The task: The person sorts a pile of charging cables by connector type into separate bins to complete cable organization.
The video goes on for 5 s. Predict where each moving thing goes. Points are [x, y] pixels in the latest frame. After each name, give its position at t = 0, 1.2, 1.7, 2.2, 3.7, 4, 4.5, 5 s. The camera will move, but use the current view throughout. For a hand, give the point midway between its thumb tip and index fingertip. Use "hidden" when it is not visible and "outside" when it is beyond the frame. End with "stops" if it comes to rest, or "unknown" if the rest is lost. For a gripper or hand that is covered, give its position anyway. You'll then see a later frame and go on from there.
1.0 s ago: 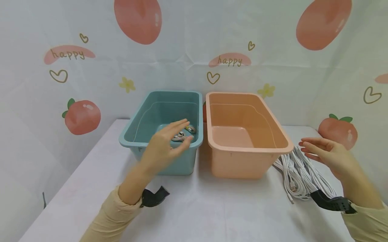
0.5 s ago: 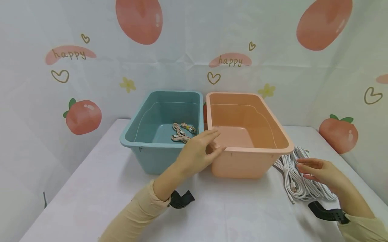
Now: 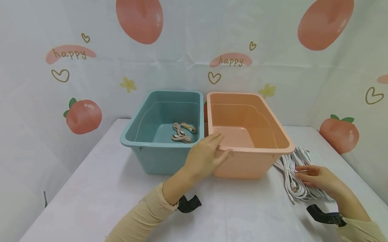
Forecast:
coiled white charging cable: [292, 174] [291, 174] [294, 166] [297, 157] [293, 112] [278, 108] [256, 103] [238, 104]

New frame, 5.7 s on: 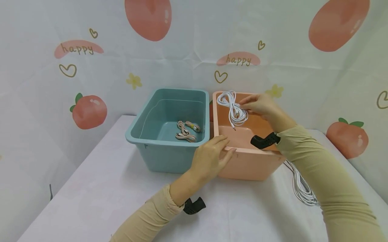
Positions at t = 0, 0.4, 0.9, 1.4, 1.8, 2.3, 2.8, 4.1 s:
coiled white charging cable: [232, 108] [230, 110] [227, 118] [225, 131] stops
right hand: [237, 106] [233, 108] [231, 112] [234, 106] [247, 100] [273, 110] [299, 128] [333, 176]

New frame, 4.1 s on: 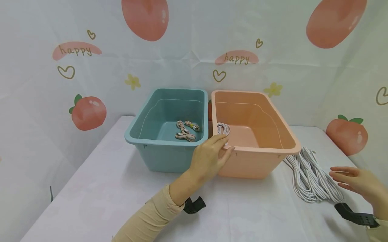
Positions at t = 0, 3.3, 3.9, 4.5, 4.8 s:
coiled white charging cable: [321, 176] [318, 134] [312, 121] [295, 110] [285, 106]
right hand: [333, 173] [336, 141] [328, 128] [311, 114] [298, 108]

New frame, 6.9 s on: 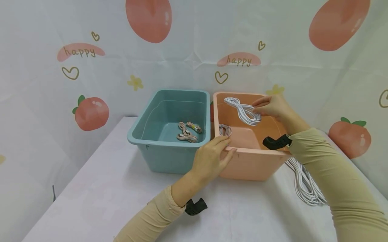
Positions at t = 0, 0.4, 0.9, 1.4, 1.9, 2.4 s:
coiled white charging cable: [243, 110] [242, 114] [240, 124] [232, 135] stops
right hand: [251, 107] [250, 110] [249, 115] [250, 110] [265, 106] [286, 116]

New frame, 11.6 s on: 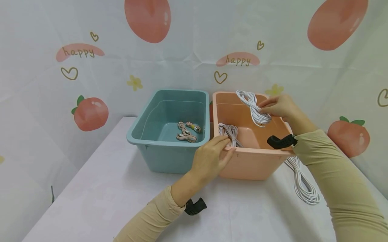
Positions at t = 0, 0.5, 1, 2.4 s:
coiled white charging cable: [253, 108] [254, 110] [249, 138] [249, 138]
right hand: [256, 109] [256, 111] [257, 109] [310, 126]

